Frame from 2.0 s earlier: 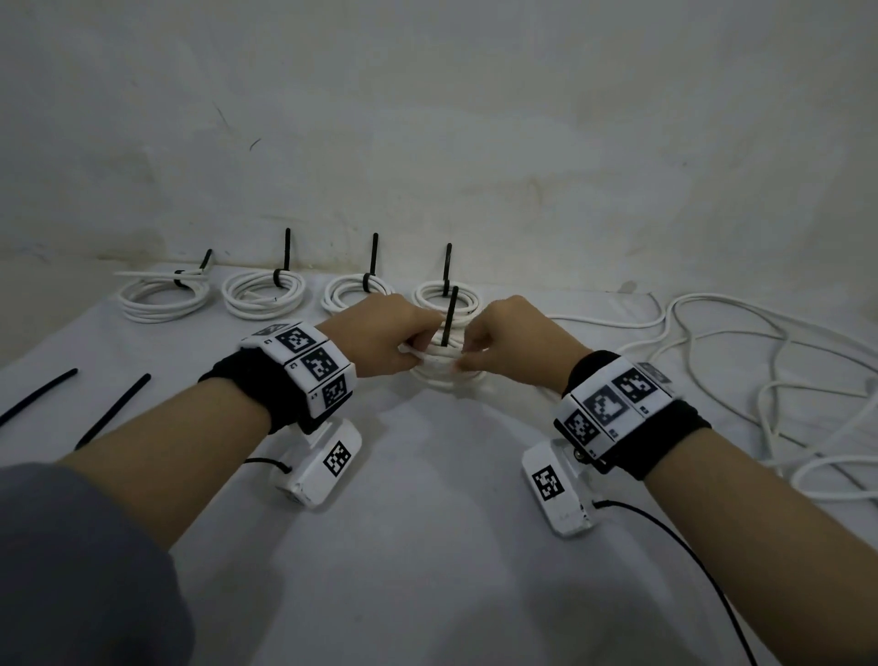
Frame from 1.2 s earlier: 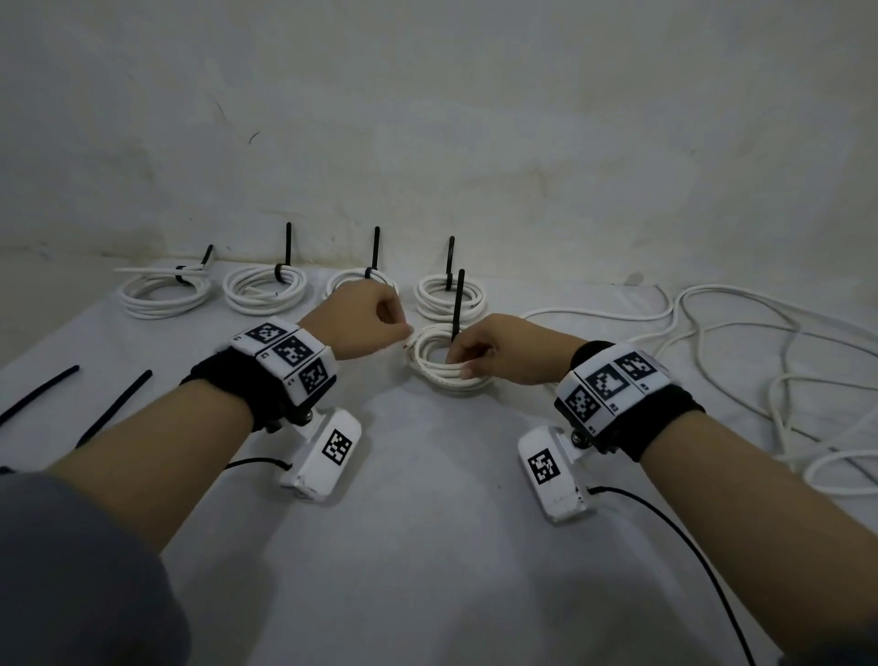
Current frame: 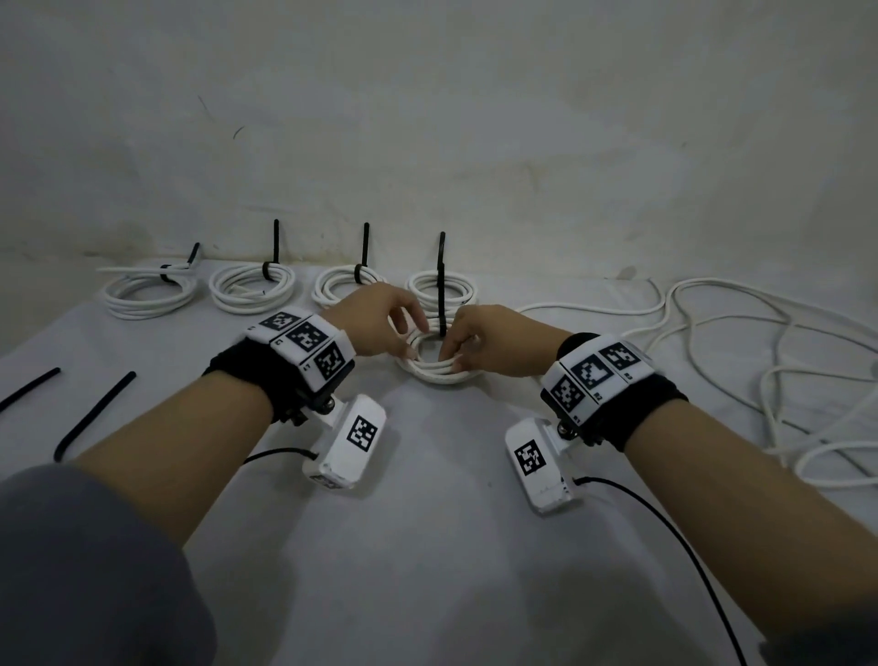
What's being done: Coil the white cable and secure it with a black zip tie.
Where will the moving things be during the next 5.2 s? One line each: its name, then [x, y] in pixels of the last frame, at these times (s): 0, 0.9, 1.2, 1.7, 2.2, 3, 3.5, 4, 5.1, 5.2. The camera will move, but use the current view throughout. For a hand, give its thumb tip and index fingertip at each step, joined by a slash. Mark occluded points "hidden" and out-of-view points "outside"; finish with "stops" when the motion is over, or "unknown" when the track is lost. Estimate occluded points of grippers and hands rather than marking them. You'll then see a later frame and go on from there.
white cable: [748, 365] [748, 365] [748, 365] [748, 365] outside hidden hidden hidden hidden hidden
left hand: [415, 356]/[425, 333] [408, 361]/[417, 350] [407, 362]/[435, 332] [492, 348]/[507, 352] [614, 360]/[613, 376] [751, 264]/[748, 306] [605, 315]/[606, 368] [432, 334]/[451, 374] [445, 268]/[460, 314] [480, 295]/[508, 330]
right hand: [454, 362]/[441, 358] [459, 370]/[453, 357] [463, 355]/[457, 339] [603, 410]/[584, 381] [686, 377]/[681, 374] [868, 276]/[842, 274] outside outside [532, 504]/[504, 509] [511, 421]/[492, 429]

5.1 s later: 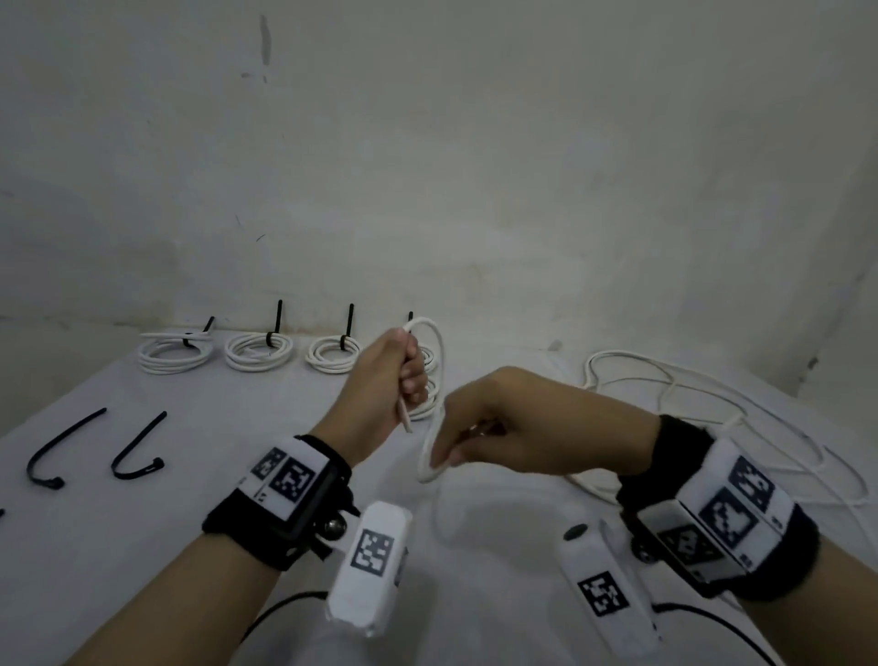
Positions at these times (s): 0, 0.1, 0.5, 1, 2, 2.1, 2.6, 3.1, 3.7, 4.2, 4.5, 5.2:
white cable: [436, 426] [437, 406] [411, 377] [419, 384] [374, 329] [360, 331] [375, 395] [394, 426] [379, 381] [371, 371] [353, 366] [373, 374]
loose white cable: [713, 419] [713, 419] [713, 419] [713, 419] [713, 419] [713, 419] [713, 419] [713, 419] [713, 419] [636, 465] [664, 447] [647, 440]
left hand: [404, 331]/[411, 356] [425, 347]/[440, 366] [390, 343]/[416, 360] [386, 349]/[394, 387] [297, 313]/[297, 331] [280, 313]/[281, 331] [336, 334]/[349, 358] [409, 361]/[419, 399] [338, 329]/[330, 360] [305, 324]/[309, 359] [283, 324]/[288, 355] [315, 330]/[319, 363]
right hand: [444, 449]/[430, 453] [432, 403]/[423, 408] [412, 384]/[402, 388] [412, 334]/[426, 353] [550, 365]/[535, 354] [536, 386]/[509, 378] [470, 422]/[428, 440] [435, 385]/[424, 385] [526, 412]/[524, 414] [583, 443]/[572, 429] [611, 376]/[595, 366] [582, 417]/[568, 404]

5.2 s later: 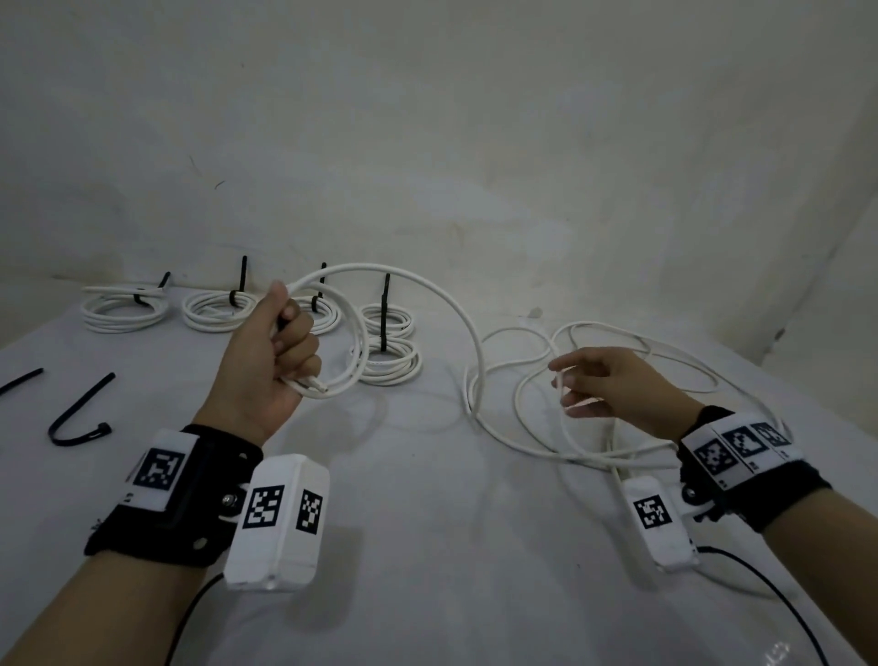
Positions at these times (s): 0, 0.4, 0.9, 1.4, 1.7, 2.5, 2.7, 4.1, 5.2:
white cable: [343, 330] [346, 332] [358, 336] [359, 336] [355, 330] [384, 356] [336, 332] [395, 385] [353, 331]
loose white cable: [631, 405] [655, 386] [654, 408] [641, 387] stops
left hand: [279, 283]/[284, 319] [281, 283]/[287, 319] [297, 282]/[300, 320] [297, 285]/[303, 322] [283, 283]/[285, 322] [351, 309]/[349, 342] [279, 290]/[282, 316] [363, 316]/[358, 362] [295, 296]/[300, 323]
right hand: [564, 382]/[549, 370] [565, 353]/[559, 342] [591, 374]/[597, 402] [499, 302]/[482, 288] [503, 324]/[474, 294] [579, 282]/[579, 278] [542, 364]/[503, 341] [401, 342]/[380, 295] [498, 362]/[486, 348]

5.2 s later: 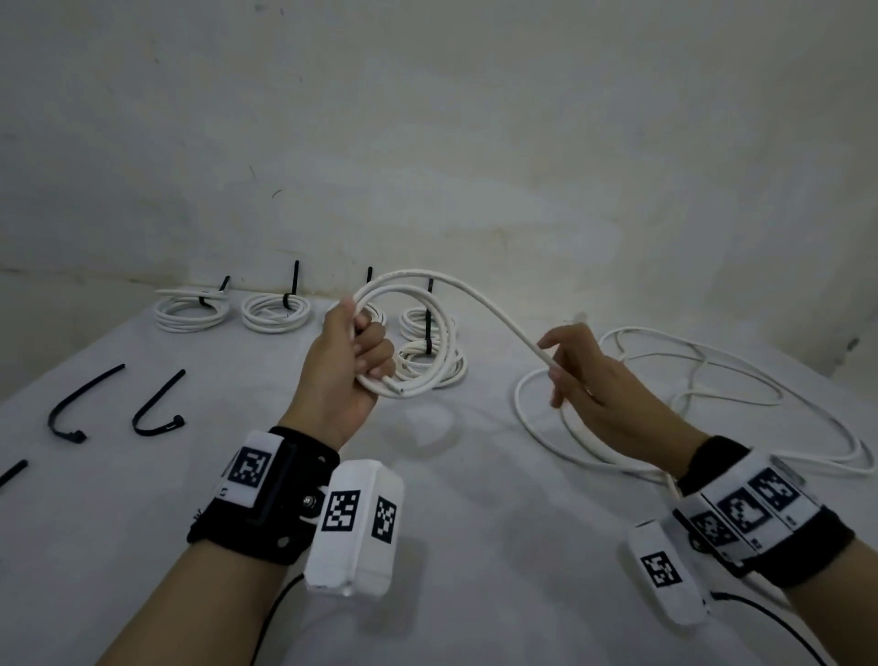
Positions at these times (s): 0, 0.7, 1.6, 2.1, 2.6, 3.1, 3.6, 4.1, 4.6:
white cable: [409, 334] [394, 336] [474, 385] [459, 371] [456, 381] [417, 344] [401, 338] [385, 333] [419, 351]
left hand: [354, 300]/[360, 326] [348, 294]/[358, 324] [435, 320]/[437, 361] [428, 304]/[443, 342] [430, 313]/[441, 354] [378, 289]/[374, 327] [350, 289]/[354, 324] [334, 287]/[342, 321] [384, 294]/[392, 334]
right hand: [552, 367]/[540, 353] [509, 393]/[475, 407] [465, 310]/[453, 301] [493, 328]/[448, 271] [486, 335]/[438, 292] [517, 331]/[495, 310] [560, 360]/[528, 315] [583, 387]/[506, 375] [506, 432]/[458, 448]

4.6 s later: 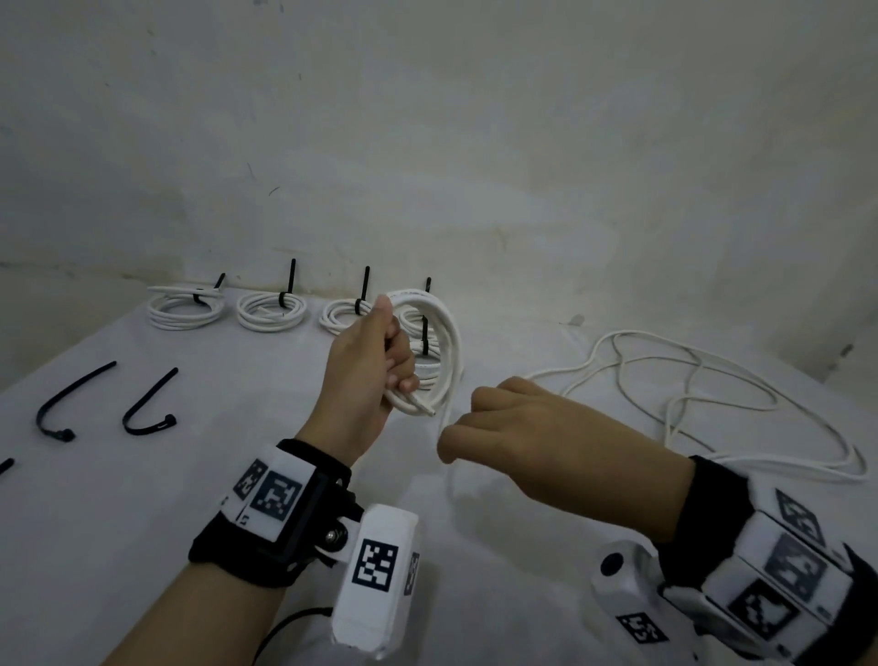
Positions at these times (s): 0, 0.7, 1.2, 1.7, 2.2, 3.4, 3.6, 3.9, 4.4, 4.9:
white cable: [417, 353] [433, 347] [454, 380] [460, 392] [464, 404] [431, 349] [431, 368] [438, 392] [428, 395] [428, 399]
black zip tie: [144, 402] [144, 402] [144, 402] [144, 402] [144, 402] [144, 402] [144, 402] [144, 402] [166, 389] [181, 380]
left hand: [382, 295]/[390, 335] [395, 298]/[403, 339] [429, 313]/[448, 363] [449, 319]/[453, 360] [469, 381]/[460, 369] [378, 293]/[408, 348] [404, 306]/[396, 359] [427, 327]/[410, 375] [281, 312]/[274, 344] [166, 392]/[150, 393]
right hand: [504, 435]/[456, 451] [419, 395]/[429, 372] [420, 380]/[435, 351] [422, 373]/[435, 324] [453, 353]/[449, 342] [461, 287]/[444, 316] [460, 311]/[443, 337] [461, 311]/[471, 364] [459, 325]/[464, 369] [457, 327]/[466, 371]

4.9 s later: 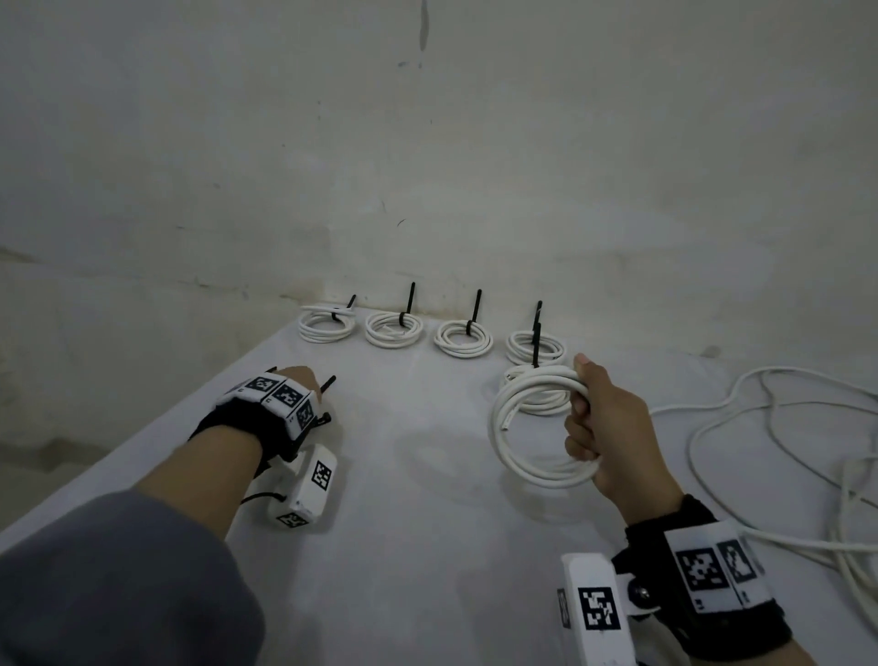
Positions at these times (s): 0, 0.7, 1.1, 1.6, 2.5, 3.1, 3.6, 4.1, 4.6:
white cable: [545, 427] [562, 411] [563, 417] [560, 416] [542, 450] [562, 446] [557, 444] [537, 442] [528, 452]
black zip tie: [324, 387] [569, 398] [592, 391] [606, 345] [557, 358] [577, 374] [577, 380] [563, 394] [555, 360]
left hand: [311, 397]/[299, 396] [545, 421]/[551, 418] [552, 418]/[553, 412] [574, 397]/[562, 393] [556, 392]/[544, 404] [572, 388]/[545, 346] [570, 381]/[558, 365] [556, 377]/[533, 373] [549, 396]/[523, 383]
right hand: [578, 357]/[586, 402] [602, 343]/[610, 411] [593, 350]/[596, 408] [587, 348]/[585, 404] [557, 371]/[543, 360] [571, 373]/[575, 364] [568, 379]/[570, 371] [537, 356]/[546, 357] [553, 293]/[563, 306]

